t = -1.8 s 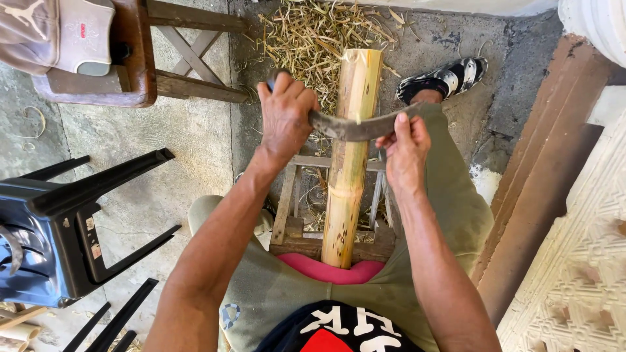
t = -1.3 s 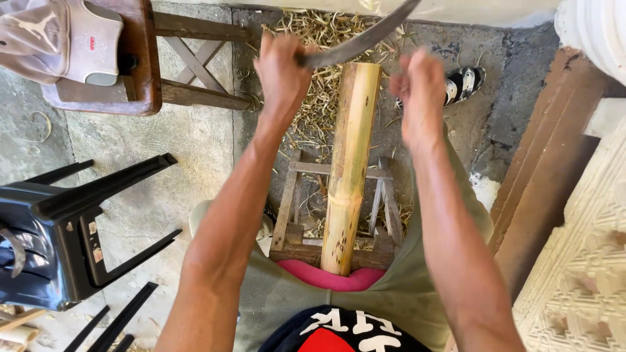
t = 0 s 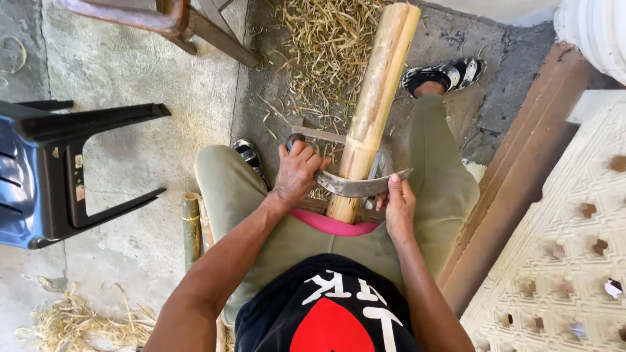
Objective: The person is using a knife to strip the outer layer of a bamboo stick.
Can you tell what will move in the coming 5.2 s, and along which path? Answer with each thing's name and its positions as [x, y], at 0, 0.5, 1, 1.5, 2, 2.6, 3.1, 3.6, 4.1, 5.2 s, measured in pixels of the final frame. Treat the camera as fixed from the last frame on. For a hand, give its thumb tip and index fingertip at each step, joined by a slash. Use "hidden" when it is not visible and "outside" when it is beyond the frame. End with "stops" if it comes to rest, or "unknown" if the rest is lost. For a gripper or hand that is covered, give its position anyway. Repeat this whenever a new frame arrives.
curved knife with dark handle: [346, 188] [360, 141] [356, 148] [363, 109] [356, 145] [355, 161] [360, 117] [360, 120] [357, 109] [366, 75]
left hand: [329, 162]/[316, 166] [334, 112]/[326, 120] [334, 119]/[325, 124] [332, 89]/[331, 91] [327, 121]/[324, 127] [324, 139]/[323, 143] [328, 98]/[328, 102] [330, 102]/[328, 106] [332, 85]/[324, 96] [333, 61]/[334, 67]
right hand: [394, 176]/[384, 186] [414, 120]/[402, 129] [410, 133]/[400, 140] [416, 90]/[407, 95] [403, 122]/[396, 130] [400, 141]/[395, 149] [409, 90]/[401, 99] [413, 96]/[403, 106] [409, 84]/[400, 96] [428, 40]/[412, 53]

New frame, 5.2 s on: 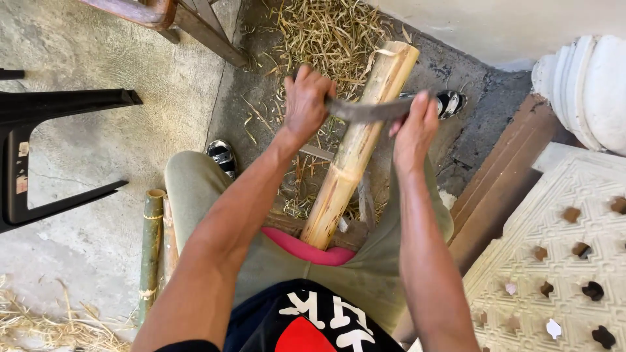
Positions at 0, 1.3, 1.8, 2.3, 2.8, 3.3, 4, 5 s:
curved knife with dark handle: [360, 113] [386, 54] [350, 169] [380, 76] [342, 177] [387, 44] [365, 128] [376, 90]
left hand: [329, 91]/[329, 98] [361, 22]/[356, 34] [320, 139]/[321, 141] [360, 44]/[353, 53] [315, 148]/[316, 150] [361, 19]/[360, 25] [343, 92]/[338, 97] [349, 52]/[349, 60]
right hand: [424, 94]/[408, 101] [458, 38]/[443, 52] [404, 159]/[391, 164] [448, 60]/[433, 69] [395, 172]/[383, 178] [456, 46]/[436, 55] [419, 125]/[406, 127] [438, 82]/[423, 87]

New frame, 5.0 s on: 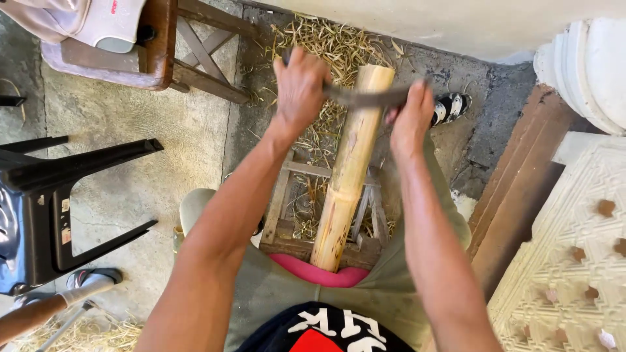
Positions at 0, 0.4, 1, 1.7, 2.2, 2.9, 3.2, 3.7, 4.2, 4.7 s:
curved knife with dark handle: [358, 100] [346, 170] [363, 87] [346, 171] [351, 64] [328, 174] [323, 202] [324, 248] [333, 224] [344, 184]
thick pale bamboo stick: [350, 170] [350, 170] [350, 170] [350, 170] [350, 170] [357, 177] [355, 189] [348, 194] stops
left hand: [325, 69]/[325, 77] [321, 150]/[314, 159] [329, 75]/[330, 78] [318, 149]/[313, 157] [323, 69]/[324, 80] [347, 208]/[356, 215] [332, 197]/[333, 201] [302, 232]/[293, 235] [309, 207]/[303, 211] [312, 171]/[315, 172]
right hand: [420, 81]/[406, 89] [402, 148]/[393, 154] [429, 48]/[422, 64] [393, 141]/[391, 150] [415, 14]/[408, 31] [336, 186]/[365, 166] [343, 193]/[361, 167] [376, 235]/[369, 236] [385, 205]/[379, 210] [400, 162]/[393, 167]

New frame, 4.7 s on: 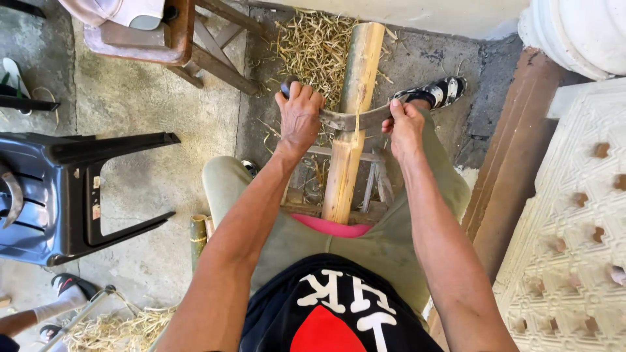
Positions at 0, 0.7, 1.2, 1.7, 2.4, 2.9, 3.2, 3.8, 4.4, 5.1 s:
curved knife with dark handle: [346, 121] [340, 166] [347, 77] [338, 164] [342, 155] [342, 179] [343, 144] [352, 122] [345, 149] [341, 161]
left hand: [317, 105]/[320, 105] [312, 145]/[311, 146] [322, 56]/[318, 68] [310, 148]/[311, 147] [316, 131]/[312, 138] [317, 155]/[314, 157] [315, 120]/[312, 127] [322, 107]/[323, 105] [315, 136]/[317, 134] [309, 141]/[311, 138]
right hand: [395, 100]/[389, 107] [383, 151]/[379, 158] [402, 49]/[396, 56] [382, 148]/[378, 155] [387, 127]/[386, 128] [385, 167]/[378, 177] [384, 125]/[380, 136] [394, 98]/[391, 108] [384, 130]/[380, 139] [379, 146]/[376, 148]

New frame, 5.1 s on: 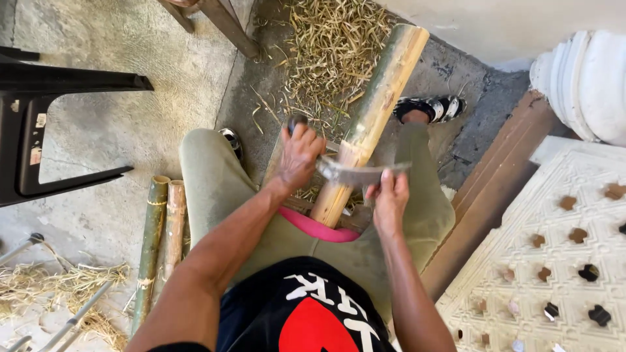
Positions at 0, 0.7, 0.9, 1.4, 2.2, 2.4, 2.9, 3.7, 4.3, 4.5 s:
curved knife with dark handle: [346, 175] [358, 118] [347, 164] [348, 149] [343, 154] [352, 133] [348, 152] [332, 182] [340, 160] [340, 162]
left hand: [319, 146]/[322, 145] [336, 99]/[335, 106] [323, 141]/[319, 144] [325, 129]/[322, 133] [317, 127]/[316, 128] [322, 107]/[323, 110] [329, 123]/[324, 126] [313, 152]/[312, 156] [321, 132]/[318, 134] [319, 132]/[319, 136]
right hand: [387, 170]/[383, 171] [410, 106]/[406, 112] [390, 154]/[386, 158] [398, 136]/[388, 142] [384, 149]/[379, 152] [397, 124]/[392, 132] [389, 152]/[383, 156] [373, 178]/[367, 183] [381, 161]/[376, 165] [384, 158]/[380, 166]

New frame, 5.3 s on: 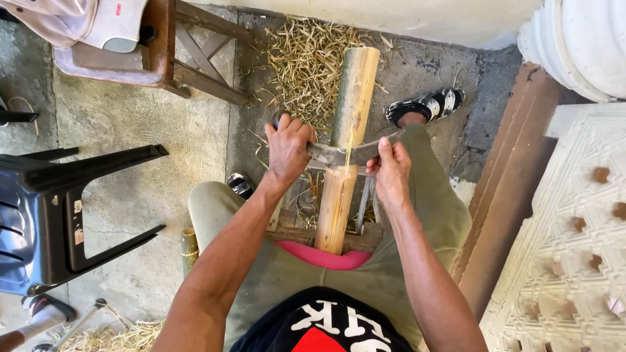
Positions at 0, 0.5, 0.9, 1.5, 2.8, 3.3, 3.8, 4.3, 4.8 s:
curved knife with dark handle: [338, 156] [350, 51] [341, 153] [354, 69] [361, 110] [366, 109] [364, 95] [370, 92] [355, 151]
left hand: [314, 134]/[308, 141] [323, 35]/[318, 45] [324, 124]/[311, 134] [335, 40]/[326, 55] [342, 81]/[329, 96] [348, 72]/[335, 87] [348, 65]/[340, 78] [353, 58]/[345, 70] [335, 132]/[324, 142]
right hand: [383, 140]/[377, 148] [407, 27]/[398, 35] [391, 140]/[385, 147] [414, 43]/[404, 51] [422, 85]/[404, 97] [427, 93]/[411, 101] [425, 74]/[407, 84] [433, 77]/[416, 84] [409, 123]/[397, 130]

